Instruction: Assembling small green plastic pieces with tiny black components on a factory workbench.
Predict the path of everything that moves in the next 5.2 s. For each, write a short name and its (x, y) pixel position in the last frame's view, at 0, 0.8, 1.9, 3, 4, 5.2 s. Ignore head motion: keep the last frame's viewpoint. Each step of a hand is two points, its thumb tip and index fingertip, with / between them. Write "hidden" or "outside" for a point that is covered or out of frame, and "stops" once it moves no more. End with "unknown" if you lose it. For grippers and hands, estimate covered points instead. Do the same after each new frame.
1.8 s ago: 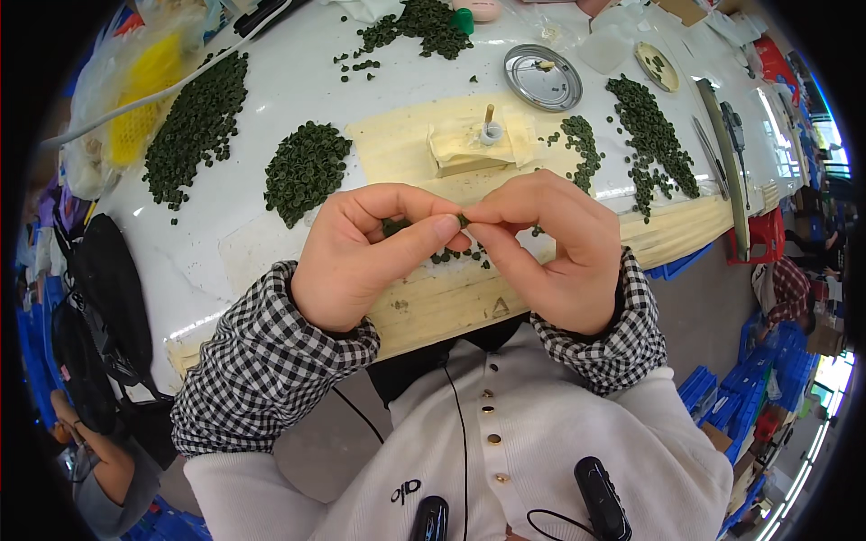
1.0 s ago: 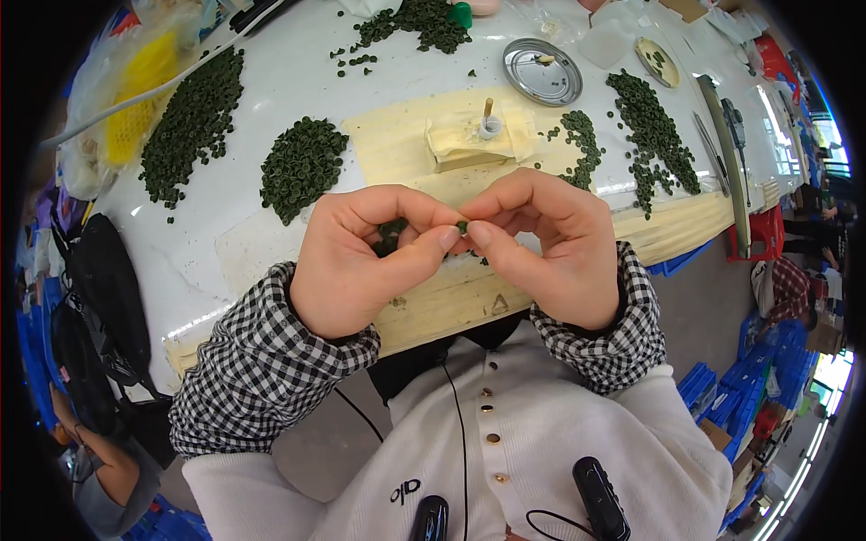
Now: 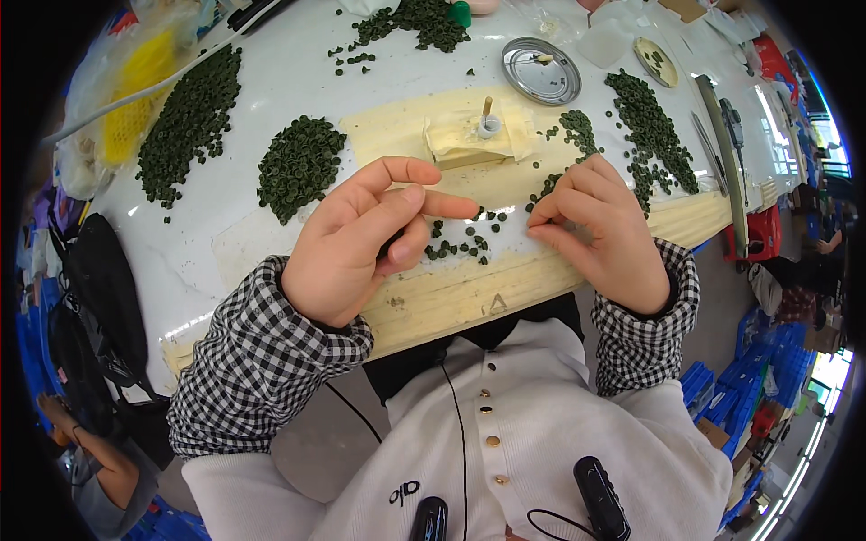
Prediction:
left hand: (412, 186)/(438, 180) (423, 195)/(454, 191) (438, 214)/(462, 207) (422, 202)/(445, 195) (439, 223)/(457, 220) (438, 240)/(448, 230)
right hand: (547, 231)/(553, 221) (541, 216)/(529, 200) (485, 230)/(487, 214) (481, 237)/(464, 206) (488, 234)/(484, 217) (485, 228)/(480, 213)

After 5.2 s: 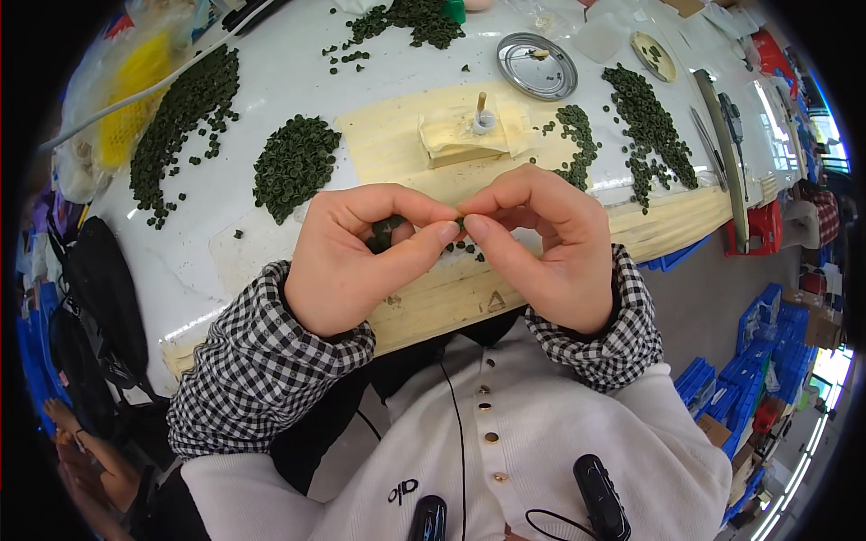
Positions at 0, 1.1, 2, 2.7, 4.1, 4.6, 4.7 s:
left hand: (434, 238)/(444, 228) (443, 232)/(453, 226) (440, 237)/(448, 233) (420, 207)/(431, 206) (420, 199)/(449, 191) (428, 204)/(444, 185) (432, 217)/(444, 192)
right hand: (481, 225)/(476, 211) (478, 223)/(472, 214) (477, 231)/(469, 215) (550, 209)/(556, 198) (499, 222)/(485, 201) (495, 222)/(493, 204) (487, 230)/(485, 211)

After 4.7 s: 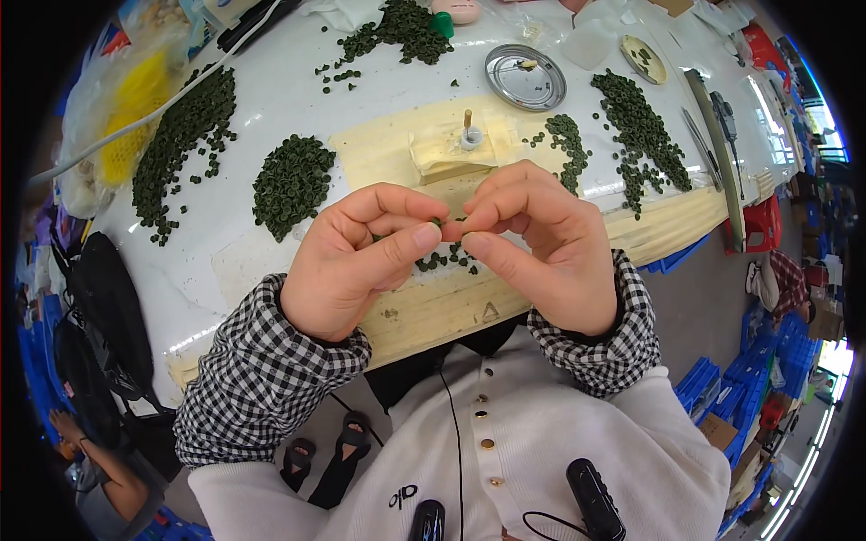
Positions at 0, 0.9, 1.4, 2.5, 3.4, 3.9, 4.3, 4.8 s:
small green plastic piece: (436, 222) (447, 239) (451, 250) (462, 268) (451, 255) (449, 251) (452, 239) (449, 235)
left hand: (424, 232)/(435, 208) (428, 235)/(447, 226) (443, 269)/(446, 244) (446, 284)/(450, 264) (428, 248)/(444, 245) (425, 246)/(441, 243) (431, 244)/(444, 235) (436, 249)/(445, 239)
right hand: (477, 244)/(475, 226) (469, 251)/(468, 233) (472, 258)/(471, 246) (475, 281)/(481, 251) (470, 253)/(462, 237) (465, 255)/(456, 230) (474, 241)/(452, 218) (469, 238)/(456, 221)

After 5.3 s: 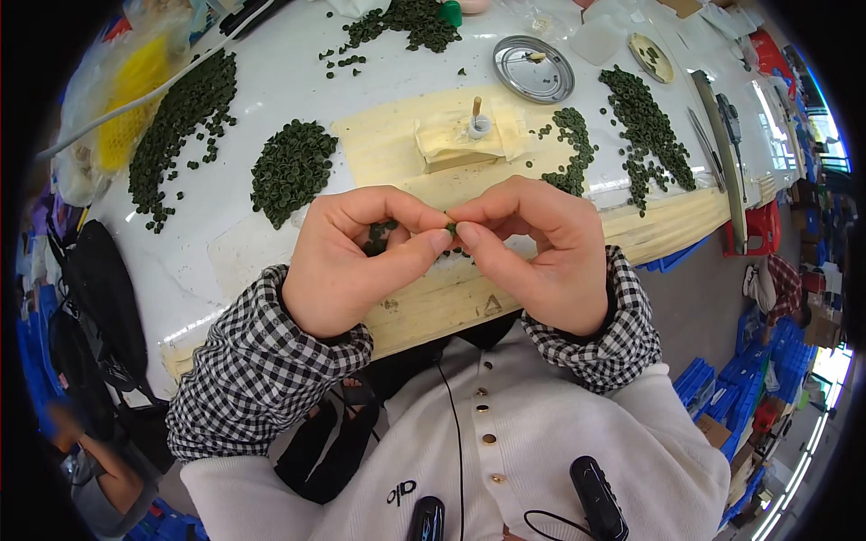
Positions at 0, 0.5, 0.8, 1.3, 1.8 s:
left hand: (434, 246)/(438, 237) (435, 238)/(441, 231) (430, 223)/(434, 220) (404, 194)/(425, 177) (400, 176)/(441, 182)
right hand: (469, 234)/(461, 218) (471, 229)/(463, 213) (550, 182)/(549, 170) (536, 206)/(545, 197) (557, 184)/(555, 164)

